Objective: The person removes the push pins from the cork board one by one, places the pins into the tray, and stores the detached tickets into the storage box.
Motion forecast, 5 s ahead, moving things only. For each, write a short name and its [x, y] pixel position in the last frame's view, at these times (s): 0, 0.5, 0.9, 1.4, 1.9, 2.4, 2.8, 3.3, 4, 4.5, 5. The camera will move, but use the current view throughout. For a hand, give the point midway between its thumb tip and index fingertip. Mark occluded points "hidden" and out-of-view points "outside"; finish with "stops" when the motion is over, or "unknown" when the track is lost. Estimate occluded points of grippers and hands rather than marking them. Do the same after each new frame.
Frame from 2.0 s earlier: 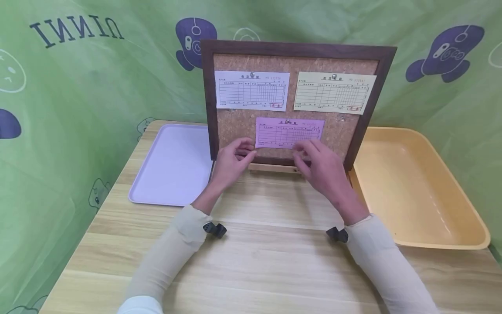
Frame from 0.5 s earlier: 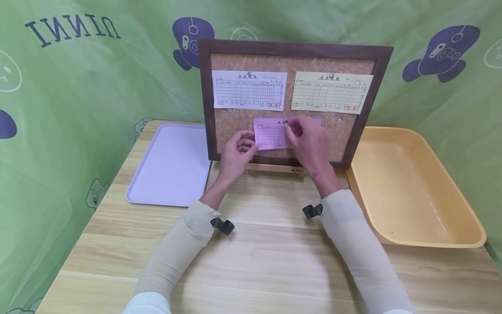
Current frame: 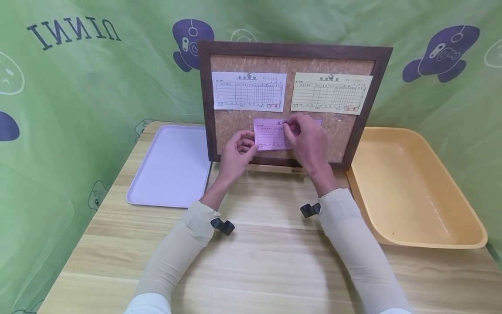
right hand: [287, 122] [287, 122] [287, 121] [287, 121] [287, 121] [287, 121] [287, 122] [288, 121] [288, 123] [288, 123] [303, 126]

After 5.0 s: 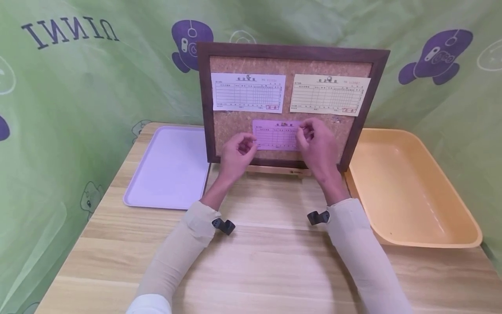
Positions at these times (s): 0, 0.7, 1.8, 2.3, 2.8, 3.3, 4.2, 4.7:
left hand: [256, 142] [277, 133] [284, 126] stops
right hand: [302, 127] [322, 132] [316, 146] [316, 145] [315, 145] [314, 144] [314, 141] [315, 140]

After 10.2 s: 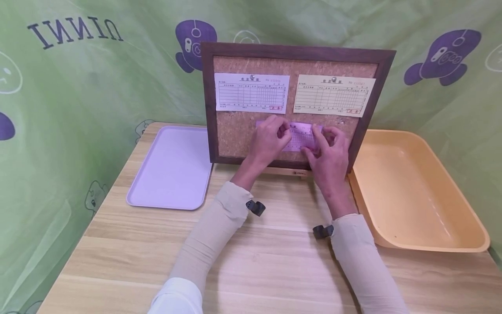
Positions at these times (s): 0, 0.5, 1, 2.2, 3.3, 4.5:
pink paper ticket: [292, 138] [292, 138] [292, 138] [316, 150] [369, 165] [391, 186]
small push pin: [289, 126] [289, 127] [289, 128] [256, 144] [199, 166] [195, 178]
left hand: [288, 129] [287, 129] [287, 130] [253, 144] [194, 166] [191, 178]
right hand: [309, 135] [310, 135] [323, 131] [351, 147] [406, 163] [413, 180]

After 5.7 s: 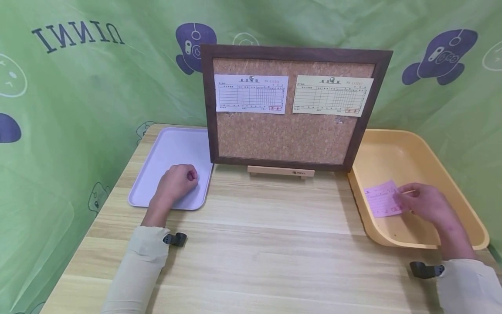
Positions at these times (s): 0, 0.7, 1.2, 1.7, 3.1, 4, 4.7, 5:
left hand: [193, 181] [192, 179] [203, 164] [226, 137] [246, 88] [247, 82] stops
right hand: [400, 196] [402, 194] [384, 174] [339, 154] [286, 118] [286, 114] stops

